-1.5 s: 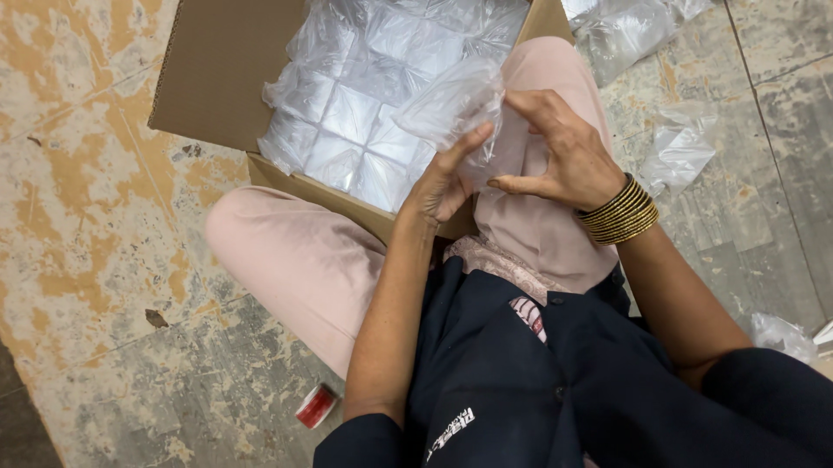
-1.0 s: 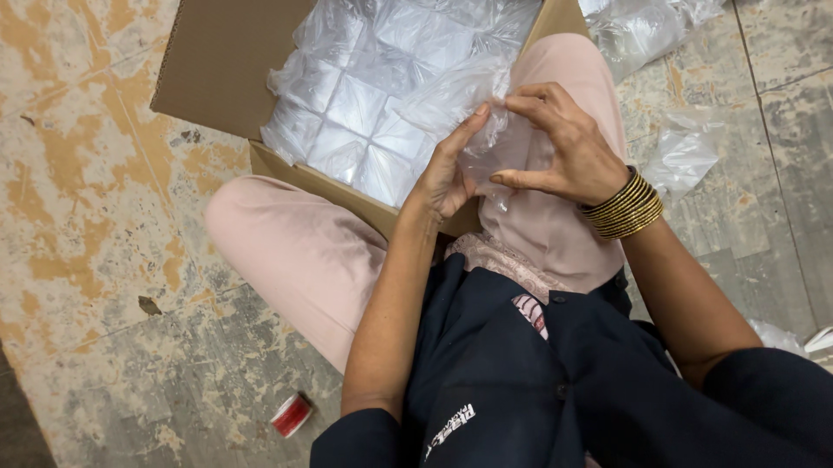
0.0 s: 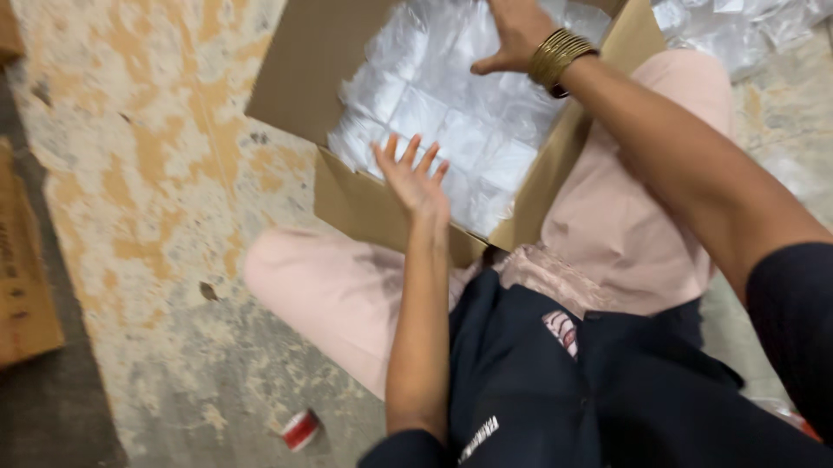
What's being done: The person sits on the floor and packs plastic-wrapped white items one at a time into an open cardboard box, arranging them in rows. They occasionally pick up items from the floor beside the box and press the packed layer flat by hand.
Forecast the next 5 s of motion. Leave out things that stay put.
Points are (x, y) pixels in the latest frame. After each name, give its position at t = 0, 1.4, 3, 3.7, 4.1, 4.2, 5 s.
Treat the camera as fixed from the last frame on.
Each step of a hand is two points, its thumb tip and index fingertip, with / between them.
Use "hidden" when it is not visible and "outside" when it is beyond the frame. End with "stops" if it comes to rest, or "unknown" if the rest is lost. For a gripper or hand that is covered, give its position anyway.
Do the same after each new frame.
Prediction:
plastic-wrapped white item: (787, 179) (787, 179) (319, 109) (432, 117) (427, 135) (427, 135) hidden
plastic-wrapped white item: hidden (707, 225) (535, 65) (534, 73) (498, 122) (497, 121) hidden
left hand: (375, 147)/(395, 131) (421, 153)/(377, 130) (285, 112)/(270, 121) (435, 93)/(400, 72) (454, 146)/(422, 106) (452, 145)/(420, 105) (418, 160)/(396, 115)
right hand: (468, 74)/(482, 8) (624, 89)/(651, 50) (530, 91)/(563, 59) (498, 63)/(509, 16) (485, 135)/(495, 108) (481, 130)/(490, 108) (547, 188)/(557, 166)

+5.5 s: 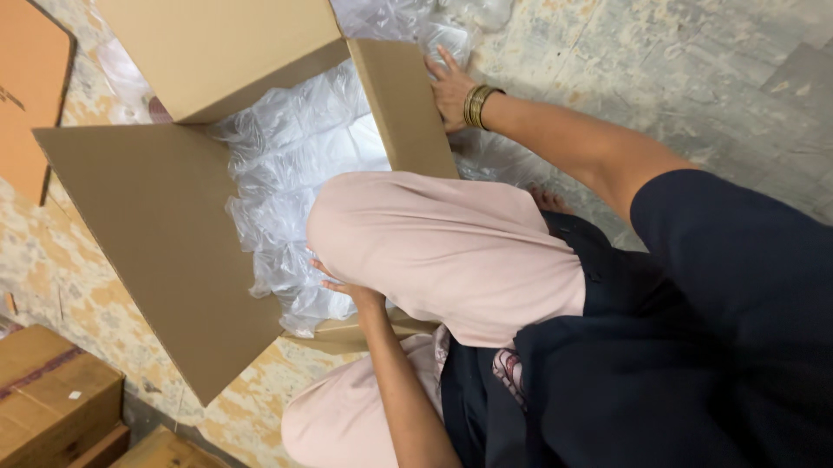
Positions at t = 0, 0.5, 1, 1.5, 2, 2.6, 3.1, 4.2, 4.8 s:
plastic-wrapped white item: hidden hidden hidden hidden (512, 71) (250, 301) (300, 252) (288, 257) (288, 257)
plastic-wrapped white item: hidden hidden hidden (584, 114) (584, 114) (599, 40) (332, 131) (288, 154) (319, 120)
left hand: (384, 249)/(324, 243) (385, 246)/(325, 242) (388, 245)/(324, 239) (385, 249)/(325, 236) (348, 241)/(299, 220) (240, 337)/(217, 345) (286, 256)/(259, 268) (259, 299)/(261, 281) (262, 274)/(262, 256)
right hand: (430, 135)/(401, 97) (464, 102)/(459, 50) (454, 172)/(441, 145) (477, 202)/(462, 171) (493, 120)/(530, 47) (570, 60)/(573, 18) (368, 133)/(331, 106) (265, 125)/(262, 92) (319, 148)/(320, 112)

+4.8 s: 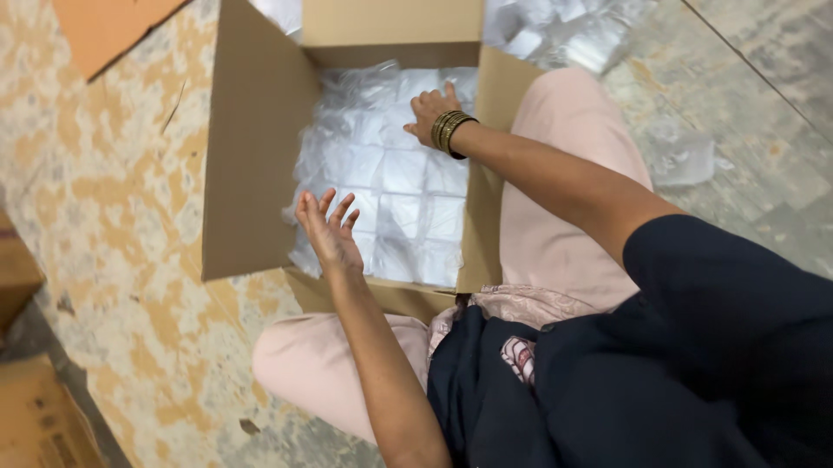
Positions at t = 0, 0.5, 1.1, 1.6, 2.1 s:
plastic-wrapped white item: (681, 159) (671, 125) (540, 149) (282, 199) (314, 206)
plastic-wrapped white item: (604, 229) (604, 229) hidden hidden (368, 90)
left hand: (307, 200)/(306, 192) (362, 193)/(358, 183) (549, 169)/(506, 116) (279, 215)/(233, 208) (308, 199)/(275, 195)
right hand: (401, 128)/(414, 104) (623, 132)/(649, 97) (546, 194)/(579, 117) (585, 205)/(598, 170) (367, 120)/(357, 81)

